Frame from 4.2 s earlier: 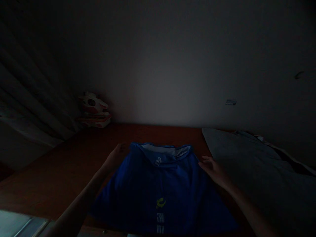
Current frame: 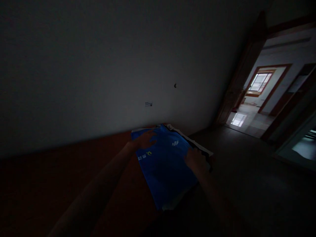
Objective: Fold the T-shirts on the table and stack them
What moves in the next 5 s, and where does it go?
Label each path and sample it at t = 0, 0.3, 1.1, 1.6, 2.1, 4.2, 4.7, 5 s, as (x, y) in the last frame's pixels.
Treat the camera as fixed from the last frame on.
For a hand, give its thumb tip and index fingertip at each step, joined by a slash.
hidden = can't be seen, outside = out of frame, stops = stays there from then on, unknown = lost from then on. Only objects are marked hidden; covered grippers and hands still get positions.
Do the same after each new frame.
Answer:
blue T-shirt: (167, 165) (162, 157) (162, 157) (162, 157) (162, 157) outside outside outside
gray T-shirt: (173, 203) (173, 203) (173, 203) (173, 203) (173, 203) (173, 203) (137, 198) (112, 195)
left hand: (155, 140)/(156, 135) (123, 177)/(126, 170) (67, 200)/(67, 199) (68, 188)/(69, 188) (69, 187)/(71, 186) outside outside (41, 202)/(45, 200)
right hand: (185, 153)/(187, 151) (170, 162)/(171, 157) (105, 176)/(102, 174) (107, 170)/(108, 169) (108, 169)/(109, 168) (146, 159)/(151, 158) unknown

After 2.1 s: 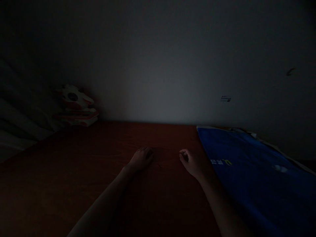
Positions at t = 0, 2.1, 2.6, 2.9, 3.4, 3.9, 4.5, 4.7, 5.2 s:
blue T-shirt: (254, 174) (121, 147) (88, 153) stops
gray T-shirt: outside outside (222, 209) (194, 186) (157, 156) (148, 164) (127, 151) (102, 133) (91, 146)
left hand: (152, 155)/(152, 154) (87, 150)/(91, 153) (119, 156)/(120, 151) (141, 157)/(142, 156) (140, 163)/(135, 143) (146, 170)/(144, 147) (116, 150)/(117, 134) (92, 136)/(97, 118) (127, 152)/(126, 147)
right hand: (180, 155)/(179, 154) (224, 165)/(227, 166) unknown

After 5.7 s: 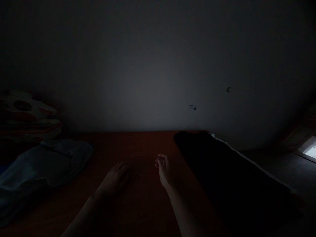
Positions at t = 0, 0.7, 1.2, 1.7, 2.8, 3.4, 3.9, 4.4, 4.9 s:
black T-shirt: (232, 174) (226, 169) (215, 167) (143, 189) (109, 177) (2, 178) outside stops
black T-shirt with small logo: hidden hidden hidden (199, 155) (199, 155) (199, 155) (199, 155) (199, 155) (224, 167)
left hand: (126, 172)/(130, 169) (126, 174)/(128, 173) (126, 174)/(126, 172) (123, 168)/(124, 157) (105, 175)/(101, 158) (43, 157)/(29, 143) (103, 176)/(101, 170) unknown
right hand: (157, 157)/(157, 157) (213, 162)/(214, 165) (184, 146)/(182, 148) (153, 191)/(156, 161) (168, 161)/(169, 161) (167, 163)/(166, 162) (170, 164)/(167, 161) (207, 163)/(212, 166) (216, 159)/(213, 164)

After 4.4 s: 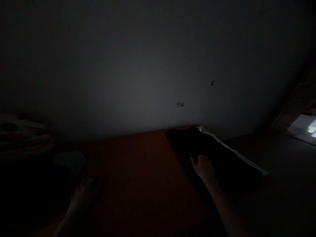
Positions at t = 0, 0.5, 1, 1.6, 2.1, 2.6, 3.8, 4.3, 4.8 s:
black T-shirt with small logo: (212, 161) (203, 162) (138, 170) (108, 184) (16, 168) (43, 172) (43, 172) (43, 172) hidden
black T-shirt with white trim: hidden hidden (182, 154) (182, 154) (182, 154) (211, 161) hidden (78, 171) (46, 163)
white T-shirt: (235, 152) (235, 152) (235, 152) (235, 152) (235, 152) (235, 152) (235, 152) (235, 152) (183, 164)
right hand: (192, 158)/(197, 160) (200, 154)/(199, 158) (141, 147)/(139, 148) (144, 170)/(149, 167) (146, 171)/(148, 170) (182, 155)/(183, 154) (169, 153)/(171, 153) (174, 165)/(176, 162) (168, 159)/(170, 162)

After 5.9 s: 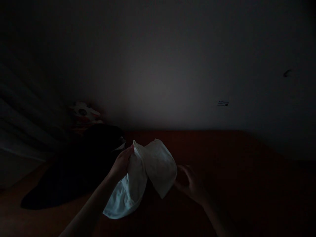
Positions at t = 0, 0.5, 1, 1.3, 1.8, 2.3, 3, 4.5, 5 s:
white T-shirt: (143, 174) (148, 175) (154, 181) (133, 137) (112, 139) (112, 139) (112, 139) (173, 159) (169, 164)
left hand: (135, 145)/(140, 149) (127, 140)/(129, 142) (156, 165)/(154, 165) (106, 122)/(107, 126) (124, 155)/(127, 152) (147, 170)/(150, 166) (147, 170)/(150, 166) (159, 158)/(160, 151) (157, 166)/(157, 167)
right hand: (177, 180)/(177, 168) (201, 160)/(192, 160) (193, 166)/(193, 162) (194, 166)/(196, 164) (194, 167)/(196, 166) (177, 164)/(185, 172) (180, 162)/(185, 170) (179, 163)/(185, 152) (185, 159)/(183, 156)

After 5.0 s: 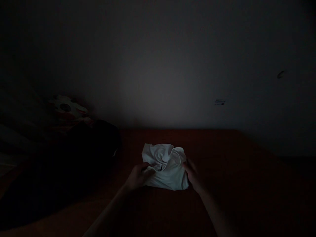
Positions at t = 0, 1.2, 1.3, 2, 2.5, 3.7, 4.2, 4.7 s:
white T-shirt: (165, 167) (162, 175) (161, 177) (167, 170) (165, 176) (161, 194) (162, 192) (164, 154)
left hand: (154, 169)/(153, 170) (145, 167)/(149, 161) (148, 167)/(149, 160) (135, 159)/(134, 162) (151, 167)/(152, 162) (133, 155)/(134, 155) (145, 167)/(141, 160) (119, 129)/(116, 122)
right hand: (183, 161)/(181, 157) (192, 158)/(194, 154) (192, 157)/(194, 156) (182, 163)/(180, 160) (182, 166)/(176, 164) (177, 173)/(182, 156) (185, 161)/(185, 159) (215, 123)/(219, 119)

